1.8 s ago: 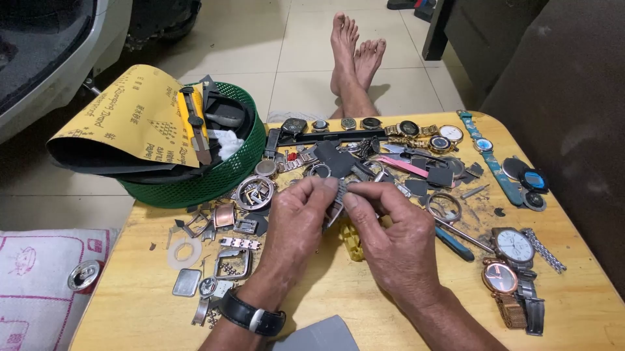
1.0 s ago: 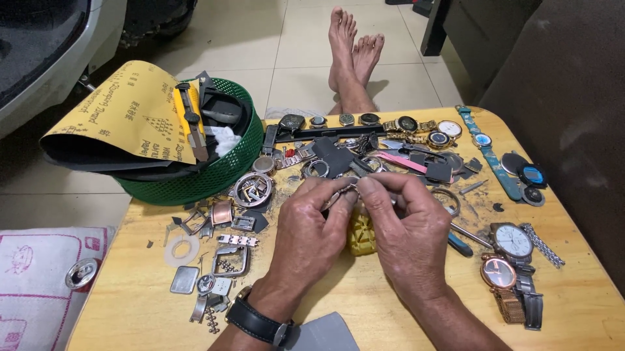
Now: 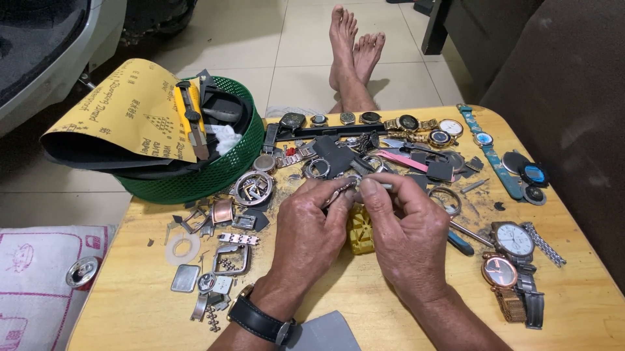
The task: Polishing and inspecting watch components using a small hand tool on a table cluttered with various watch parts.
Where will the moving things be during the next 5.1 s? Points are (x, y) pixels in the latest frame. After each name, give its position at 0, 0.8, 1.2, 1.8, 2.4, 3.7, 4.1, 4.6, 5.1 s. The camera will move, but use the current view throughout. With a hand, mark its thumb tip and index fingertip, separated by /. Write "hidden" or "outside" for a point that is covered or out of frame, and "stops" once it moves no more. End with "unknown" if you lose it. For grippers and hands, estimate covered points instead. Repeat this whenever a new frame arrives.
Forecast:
rectangular silver watch with metal link band: (339, 193) (339, 193) (340, 193) (340, 193) (341, 188) (338, 195) (342, 197) (335, 215) (332, 207)
small grey polishing stick: (379, 185) (381, 185) (382, 185) (382, 185) (380, 185) hidden hidden (386, 201) (381, 199)
left hand: (349, 199)/(352, 184) (348, 201)/(351, 182) (347, 201)/(350, 183) (348, 202)/(349, 183) (346, 205)/(352, 183) (332, 188)/(314, 160) (340, 191)/(316, 158) (340, 184)/(339, 178) (335, 180)/(335, 184)
right hand: (367, 190)/(366, 183) (368, 188)/(368, 182) (370, 188)/(369, 182) (370, 188)/(367, 183) (369, 187)/(369, 189) (362, 200)/(369, 191) (365, 195)/(376, 180) (361, 194)/(381, 176) (364, 194)/(373, 182)

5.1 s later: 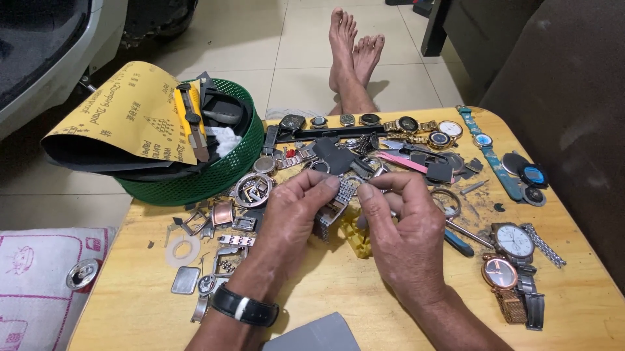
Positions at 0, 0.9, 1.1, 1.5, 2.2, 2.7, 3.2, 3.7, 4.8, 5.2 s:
left hand: (334, 181)/(334, 185) (322, 177)/(333, 181) (324, 177)/(333, 180) stops
right hand: (364, 195)/(372, 184) (358, 198)/(359, 188) stops

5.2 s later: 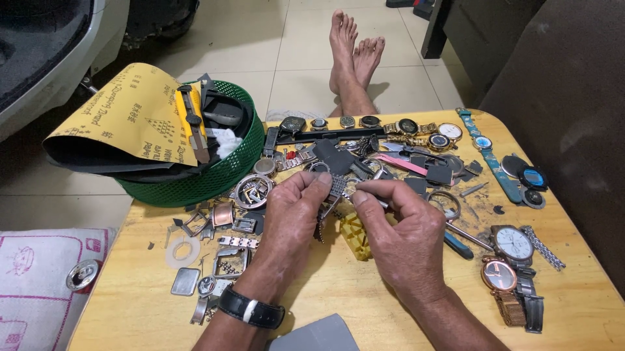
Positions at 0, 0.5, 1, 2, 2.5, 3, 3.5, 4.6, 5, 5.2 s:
left hand: (327, 181)/(336, 184) (332, 181)/(336, 185) (326, 178)/(334, 185) (316, 188)/(311, 165) (332, 190)/(338, 175) (332, 191)/(341, 175) (332, 192)/(341, 176) (334, 191)/(341, 175) (333, 185)/(329, 166) (329, 182)/(326, 167)
right hand: (359, 202)/(360, 192) (361, 200)/(361, 189) (364, 196)/(366, 182) (372, 203)/(372, 179) (356, 199)/(358, 191) (361, 196)/(363, 190) stops

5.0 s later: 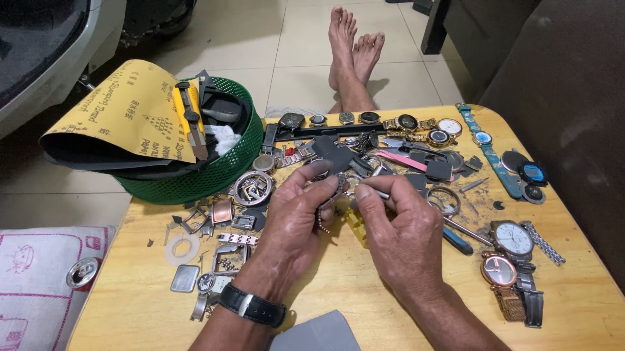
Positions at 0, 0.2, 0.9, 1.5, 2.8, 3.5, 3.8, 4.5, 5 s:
rectangular silver watch with metal link band: (328, 201) (327, 200) (327, 201) (338, 202) (344, 213) (329, 199) (333, 199) (329, 200) hidden
small grey polishing stick: (377, 192) (377, 192) (376, 190) (379, 195) (381, 195) (374, 192) (355, 194) hidden hidden
left hand: (331, 181)/(328, 162) (328, 179)/(325, 164) (328, 180)/(324, 164) (340, 187)/(324, 161) (331, 178)/(326, 173) (320, 183)/(324, 174) (326, 188)/(325, 175) (344, 197)/(347, 179) (379, 231)/(368, 195)
right hand: (361, 194)/(363, 188) (362, 193)/(363, 186) (360, 193)/(361, 188) (359, 195)/(361, 196) (361, 198)/(365, 187) (361, 197)/(359, 185) (353, 209)/(354, 184) (373, 193)/(374, 186) (383, 183)/(400, 155)

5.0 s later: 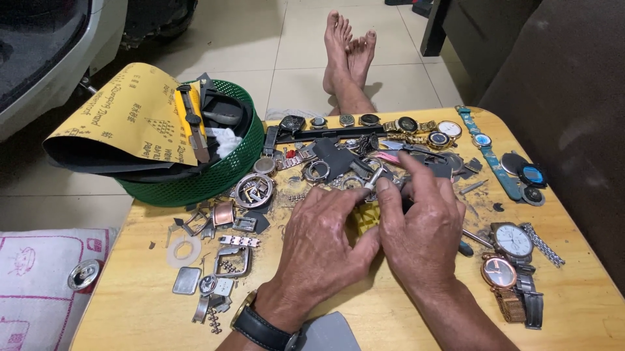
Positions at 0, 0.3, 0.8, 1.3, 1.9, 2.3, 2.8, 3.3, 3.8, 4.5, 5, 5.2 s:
yellow plastic watch band holder block: (365, 218) (360, 209) (368, 214) (357, 203) hidden hidden hidden (327, 192) (344, 234) (357, 232) stops
small metal watchmaker's hammer: (473, 237) (473, 237) (473, 237) (473, 237) (473, 237) (473, 237) (424, 186) (404, 193) (401, 192) (399, 204) (400, 200) (401, 198)
blue-handled pliers: (465, 249) (406, 203) (406, 201) (399, 193) (394, 187) (397, 196) (393, 190) (393, 190) hidden hidden hidden hidden
round watch with two-tone link bracelet: (282, 163) (282, 163) (282, 163) (282, 163) (282, 163) (282, 163) (282, 163) (282, 163) (282, 163) (282, 163) (306, 153) (307, 152)
left hand: (380, 233)/(369, 197) (373, 222)/(353, 193) (360, 207)/(350, 195) (374, 218)/(347, 177) (376, 208)/(380, 185) (367, 206)/(361, 205) (372, 199)/(368, 192) (352, 204)/(325, 161) (350, 244)/(345, 175) (311, 173)/(303, 161) (297, 161)/(293, 161) (299, 165)/(295, 158)
right hand: (384, 185)/(400, 157) (383, 191)/(405, 161) (416, 211)/(417, 189) (434, 191)/(433, 186) (404, 223)/(411, 210) (402, 218)/(411, 204) (420, 192)/(434, 184) (398, 202)/(413, 196) (402, 191)/(408, 192) (391, 203)/(400, 199) stops

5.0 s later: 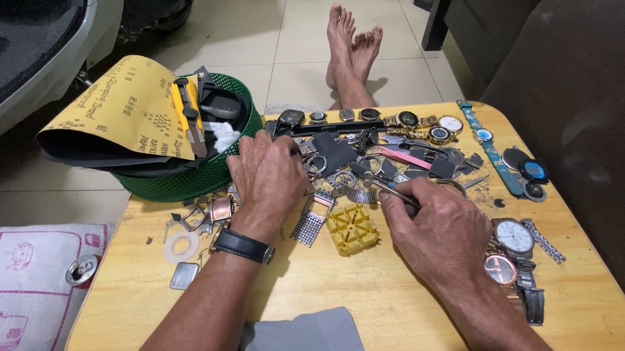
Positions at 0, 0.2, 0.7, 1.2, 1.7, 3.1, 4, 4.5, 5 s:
small metal watchmaker's hammer: (398, 196) (399, 195) (400, 195) (399, 193) (405, 191) (390, 197) (391, 195) (404, 191) (455, 169)
round watch with two-tone link bracelet: (304, 149) (304, 148) (305, 147) (300, 145) hidden (337, 212) (336, 213) (329, 218) (328, 217)
left hand: (295, 157)/(291, 157) (297, 161)/(293, 154) (297, 162)/(291, 157) (303, 152)/(291, 154) (309, 119)/(311, 111) (351, 215)/(350, 214) (349, 215)/(347, 215) (352, 217)/(353, 217) (356, 212)/(353, 212)
right hand: (391, 198)/(399, 196) (390, 198)/(400, 197) (393, 199)/(400, 196) (392, 197)/(400, 195) (397, 192)/(401, 193) (400, 204)/(395, 201) (397, 205)/(396, 201) (403, 194)/(409, 190) (465, 183)/(459, 174)

